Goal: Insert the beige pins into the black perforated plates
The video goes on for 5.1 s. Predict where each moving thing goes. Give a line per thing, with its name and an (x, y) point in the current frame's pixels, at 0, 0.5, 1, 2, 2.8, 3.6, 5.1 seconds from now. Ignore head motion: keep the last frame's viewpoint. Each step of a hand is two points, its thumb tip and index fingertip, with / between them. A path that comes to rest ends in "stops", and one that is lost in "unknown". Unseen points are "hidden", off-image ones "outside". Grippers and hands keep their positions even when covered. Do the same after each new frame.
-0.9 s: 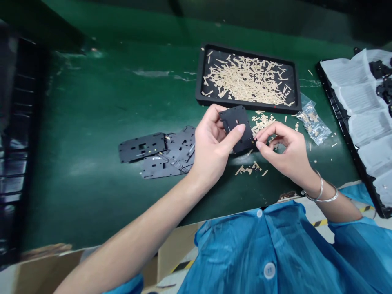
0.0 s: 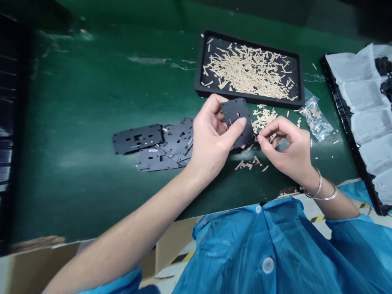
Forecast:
right hand: (262, 138)/(262, 144) (257, 139)/(261, 142) (255, 136)/(262, 138) (258, 139)/(263, 142) (254, 136)/(260, 140) (258, 137)/(263, 140) (254, 134)/(260, 138)

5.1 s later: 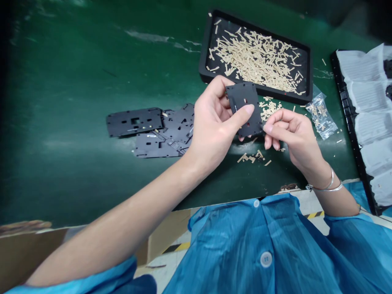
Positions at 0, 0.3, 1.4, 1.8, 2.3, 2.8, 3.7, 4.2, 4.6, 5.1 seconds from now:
black perforated plate: (244, 109) (245, 109) (246, 108) (248, 111) (246, 107) (252, 109) (255, 111) (262, 115) (271, 121) (267, 121)
left hand: (262, 106)/(240, 101) (263, 107)/(240, 102) (260, 109)/(239, 101) (263, 112)/(242, 103) (262, 105)/(240, 101) (269, 107)/(247, 99) (268, 102)/(248, 95) (275, 122)/(278, 108) (281, 139)/(274, 120) (280, 142)/(272, 117)
right hand: (262, 126)/(267, 131) (260, 126)/(266, 131) (264, 120)/(269, 127) (257, 125)/(266, 131) (254, 134)/(266, 126) (261, 126)/(269, 130) (263, 126)/(263, 128) (283, 118)/(277, 122) (282, 118)/(279, 115) (279, 116)/(284, 122)

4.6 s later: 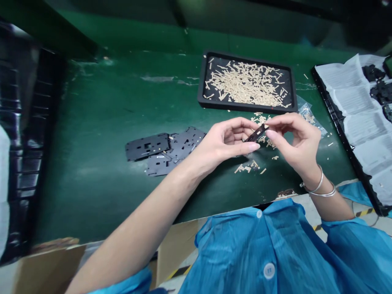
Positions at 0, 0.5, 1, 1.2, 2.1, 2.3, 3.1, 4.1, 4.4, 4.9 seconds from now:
black perforated plate: (256, 134) (253, 134) (251, 135) (251, 134) (251, 147) (249, 146) (251, 153) (252, 153) (250, 153) (247, 153)
left hand: (265, 149)/(260, 133) (266, 151)/(259, 130) (264, 151)/(257, 128) (263, 151)/(257, 127) (249, 132)/(263, 145) (253, 128)/(262, 147) (251, 127)/(263, 145) (251, 128)/(265, 148) (250, 132)/(260, 147) (251, 133)/(259, 151)
right hand: (264, 131)/(262, 129) (261, 130)/(268, 134) (257, 133)/(265, 137) (256, 135)/(263, 128) (256, 139)/(264, 143) (255, 136)/(264, 143) (254, 140)/(263, 144) (253, 141)/(263, 142) (253, 142)/(261, 143) (255, 142)/(260, 146)

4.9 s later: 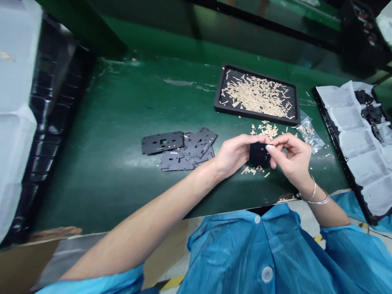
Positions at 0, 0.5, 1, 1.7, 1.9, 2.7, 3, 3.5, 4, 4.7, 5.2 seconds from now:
black perforated plate: (259, 154) (289, 83) (305, 73) stops
left hand: (265, 137)/(269, 154) (238, 108)/(247, 102) (220, 101)/(228, 102) (244, 117)/(247, 119) (266, 133)/(262, 136) (262, 135)/(262, 140) (262, 137)/(260, 144) (265, 134)/(259, 138) (267, 135)/(261, 136) (262, 134)/(259, 140) (263, 136)/(256, 141)
right hand: (265, 146)/(269, 150) (296, 74)/(295, 76) (259, 135)/(257, 139) (253, 140)/(255, 143) (262, 129)/(265, 133) (264, 132)/(258, 134) (264, 134)/(258, 140) (275, 126)/(266, 130) (265, 132)/(261, 137) (259, 133)/(256, 136) (262, 130)/(258, 136)

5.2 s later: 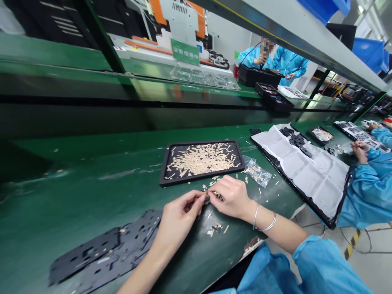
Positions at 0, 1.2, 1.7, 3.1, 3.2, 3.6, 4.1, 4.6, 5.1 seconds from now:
black perforated plate: (85, 256) (85, 256) (85, 256) (135, 222) (138, 219) (191, 199) (183, 201) (186, 205) (184, 204)
left hand: (208, 196)/(206, 203) (206, 200)/(201, 212) (208, 200)/(203, 205) (151, 217)/(137, 225) (156, 213)/(145, 216) (202, 197)/(196, 198) (190, 193)/(180, 196) (193, 197)/(182, 202) (194, 197)/(180, 201)
right hand: (209, 190)/(209, 196) (206, 201)/(204, 205) (200, 204)/(208, 202) (207, 198)/(212, 196) (207, 199)/(212, 196) (202, 214)/(207, 207) (208, 202)/(212, 203) (207, 207)/(207, 209) (206, 207)/(207, 209)

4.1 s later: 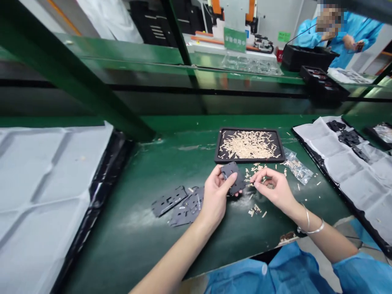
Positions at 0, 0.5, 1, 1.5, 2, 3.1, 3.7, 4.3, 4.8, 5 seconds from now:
black perforated plate: (233, 177) (234, 181) (232, 181) (231, 182) (227, 183) (228, 182) stops

